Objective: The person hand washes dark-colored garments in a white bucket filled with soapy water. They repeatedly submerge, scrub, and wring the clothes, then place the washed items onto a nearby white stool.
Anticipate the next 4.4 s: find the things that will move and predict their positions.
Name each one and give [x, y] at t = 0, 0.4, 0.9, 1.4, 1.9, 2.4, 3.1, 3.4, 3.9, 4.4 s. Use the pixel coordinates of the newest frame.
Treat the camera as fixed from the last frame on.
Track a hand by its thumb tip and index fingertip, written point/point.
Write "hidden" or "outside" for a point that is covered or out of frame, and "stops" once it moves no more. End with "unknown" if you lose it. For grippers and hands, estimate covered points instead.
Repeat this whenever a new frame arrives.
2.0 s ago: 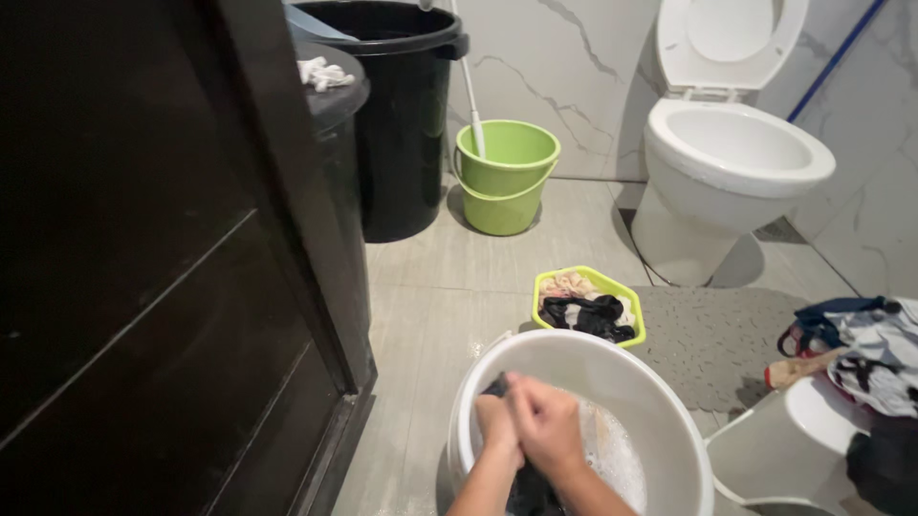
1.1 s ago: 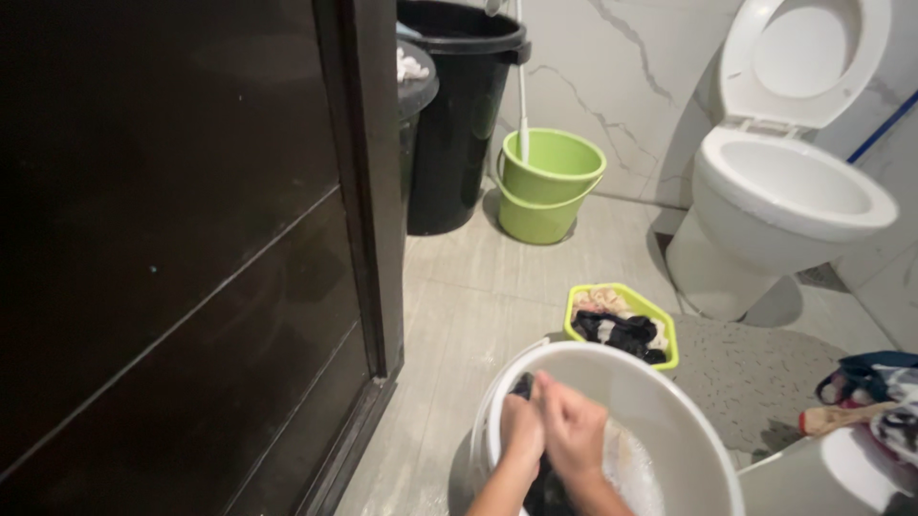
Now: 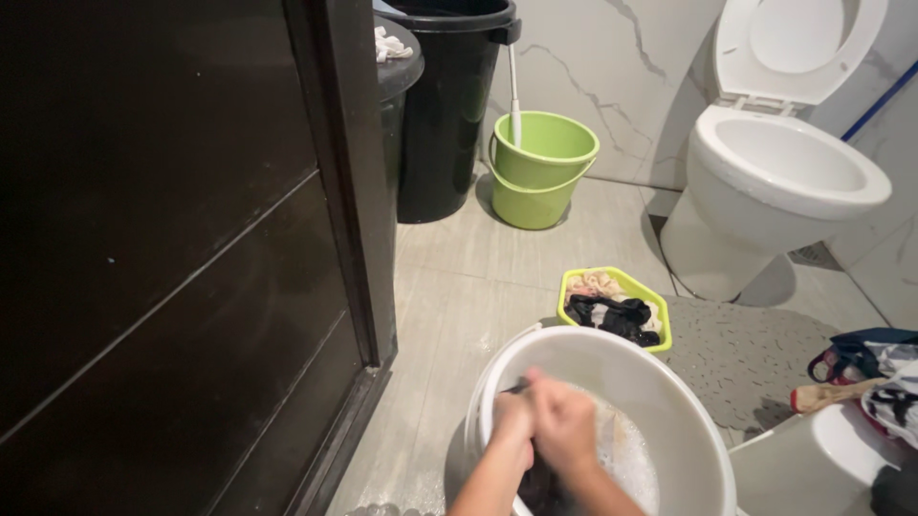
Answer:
dark gray wet garment: [539, 480] [542, 491] [544, 478] [547, 459] [536, 479] [539, 484] [537, 479] [541, 459] [537, 484] [539, 465]
right hand: [538, 376]/[538, 394] [530, 388]/[532, 406] [545, 361]/[550, 391] [557, 359]/[560, 387] [536, 374]/[539, 394] [528, 376]/[536, 398] [533, 376]/[531, 380] [555, 356]/[557, 387] [529, 380]/[536, 402] [548, 362]/[552, 387]

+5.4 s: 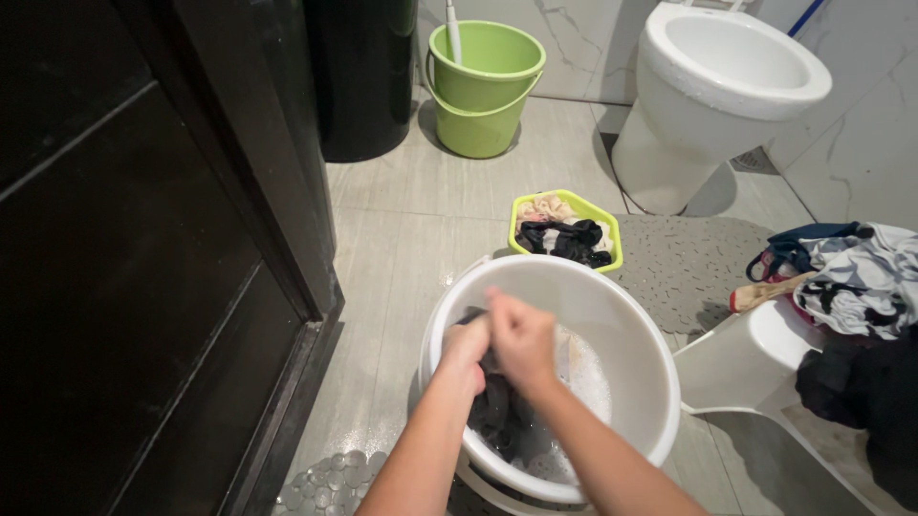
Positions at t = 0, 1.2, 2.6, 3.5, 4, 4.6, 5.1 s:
dark gray wet garment: [493, 398] [515, 367] [489, 415] [500, 392] [500, 400] [501, 400] [513, 380]
left hand: [499, 311]/[495, 320] [518, 324]/[490, 336] [478, 297]/[493, 299] [500, 324]/[497, 325] [499, 323]/[494, 330] [497, 326]/[502, 319] [508, 349]/[500, 346]
right hand: [493, 295]/[497, 321] [522, 280]/[520, 273] [471, 318]/[488, 333] [498, 285]/[515, 307] [488, 297]/[502, 316] [498, 289]/[512, 310] [515, 286]/[530, 295]

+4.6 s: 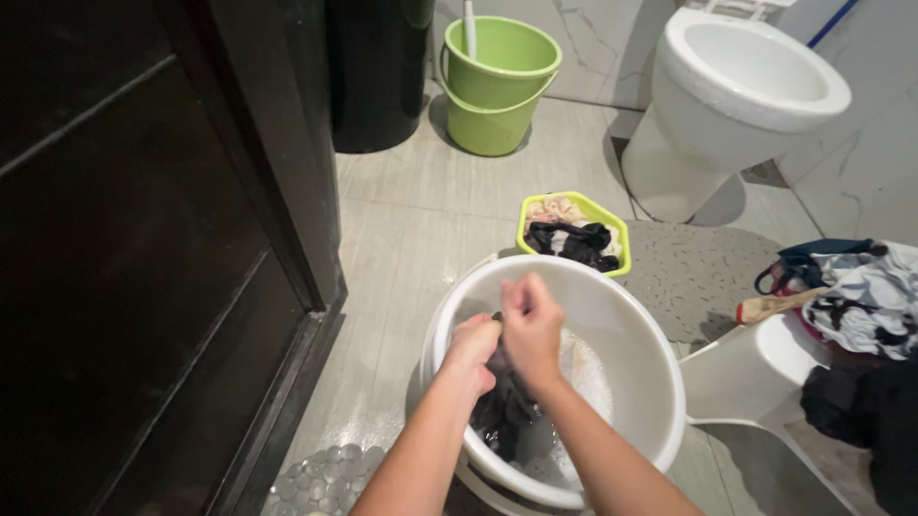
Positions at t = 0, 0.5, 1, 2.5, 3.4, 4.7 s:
dark gray wet garment: [502, 397] [515, 378] [533, 397] [517, 392] [521, 420] [517, 418]
left hand: [501, 323]/[505, 316] [511, 347]/[502, 344] [496, 391]/[504, 382] [517, 469]/[514, 453] [517, 322]/[535, 330] [504, 308]/[518, 311]
right hand: [505, 286]/[518, 307] [521, 283]/[536, 293] [552, 376]/[554, 360] [581, 488]/[566, 483] [520, 311]/[523, 326] [509, 328]/[500, 326]

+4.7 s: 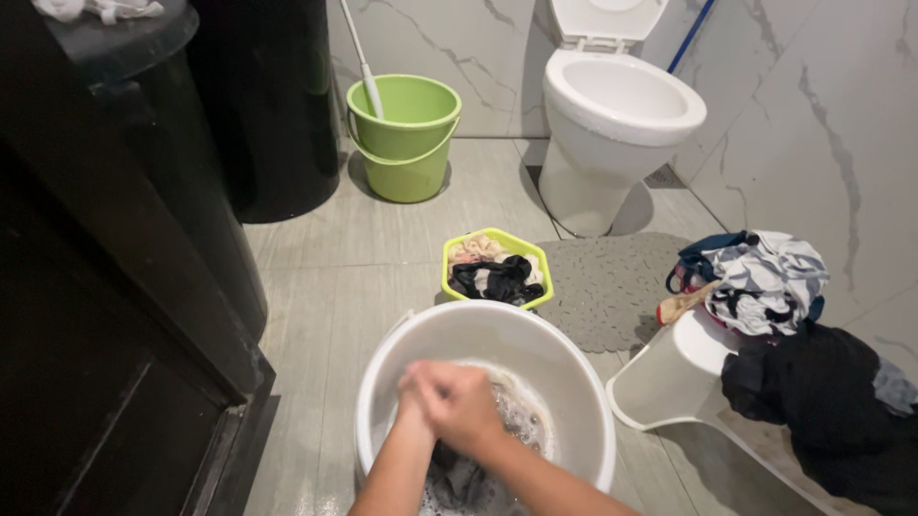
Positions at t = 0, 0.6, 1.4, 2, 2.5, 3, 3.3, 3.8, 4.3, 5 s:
dark gray wet garment: [456, 467] [466, 429] [469, 430] [457, 421] [448, 467] [466, 428] [447, 454] [468, 401] [452, 457] [459, 435]
left hand: [436, 352]/[451, 351] [457, 370]/[456, 367] [462, 359]/[472, 362] [441, 333]/[450, 345] [436, 346]/[446, 342] [458, 363]/[463, 357] [417, 346]/[441, 349] [462, 346]/[473, 351] [430, 346]/[455, 350] [452, 361]/[462, 357]
right hand: [426, 381]/[419, 379] [464, 333]/[468, 350] [467, 327]/[472, 342] [451, 327]/[458, 350] [415, 369]/[423, 376] [449, 335]/[457, 344] [421, 361]/[422, 363] [487, 310]/[488, 325] [420, 356]/[431, 372] [446, 344]/[450, 354]

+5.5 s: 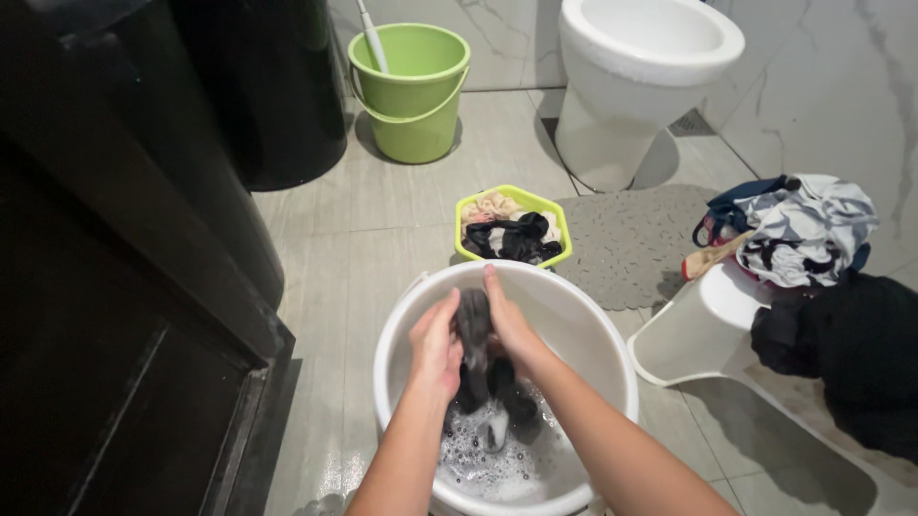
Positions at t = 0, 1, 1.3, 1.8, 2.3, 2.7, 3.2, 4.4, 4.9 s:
dark gray wet garment: [478, 355] [480, 380] [470, 375] [470, 392] [463, 406] [464, 397] [476, 376] [477, 373] [468, 380]
left hand: [453, 296]/[464, 297] [468, 322]/[475, 324] [460, 314]/[464, 317] [448, 295]/[459, 307] [447, 300]/[462, 311] [451, 299]/[458, 298] [467, 321]/[467, 316] [470, 318]/[462, 317] [465, 309]/[456, 311]
right hand: [491, 279]/[474, 310] [467, 289]/[466, 298] [463, 285]/[473, 305] [444, 294]/[457, 319] [444, 308]/[447, 315] [448, 303]/[449, 308] [471, 278]/[476, 292] [477, 280]/[486, 298] [466, 288]/[472, 303]

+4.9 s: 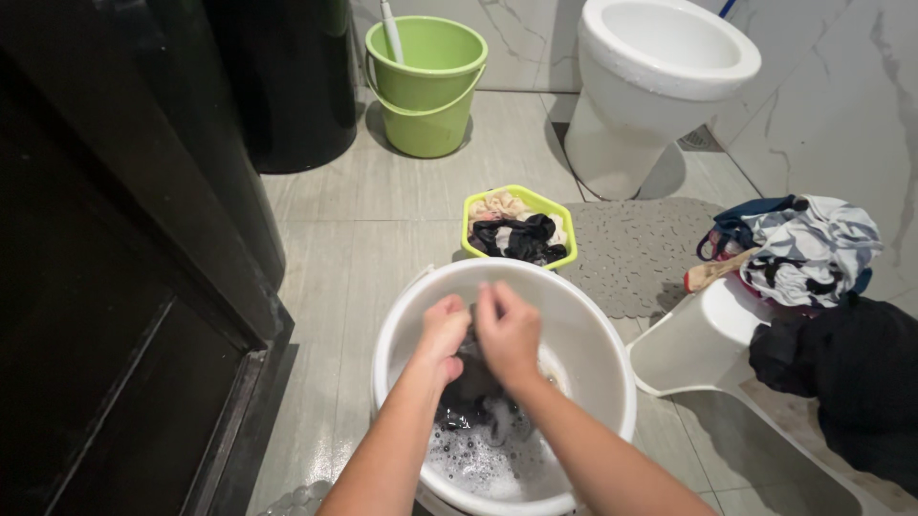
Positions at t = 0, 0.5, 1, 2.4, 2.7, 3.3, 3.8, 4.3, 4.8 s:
dark gray wet garment: [472, 384] [464, 403] [468, 396] [478, 381] [481, 377] [473, 366] [461, 403] [472, 373] [460, 388]
left hand: [474, 313]/[465, 314] [451, 304]/[454, 305] [473, 307]/[470, 305] [473, 326]/[474, 321] [475, 327]/[480, 315] [473, 288]/[457, 311] [465, 299]/[477, 307] [472, 320]/[474, 334] [463, 301]/[456, 330]
right hand: [481, 292]/[485, 308] [456, 307]/[469, 326] [472, 302]/[477, 311] [495, 284]/[500, 307] [492, 285]/[498, 303] [501, 282]/[504, 303] [453, 311]/[471, 328] [486, 288]/[490, 305] [473, 297]/[475, 316]

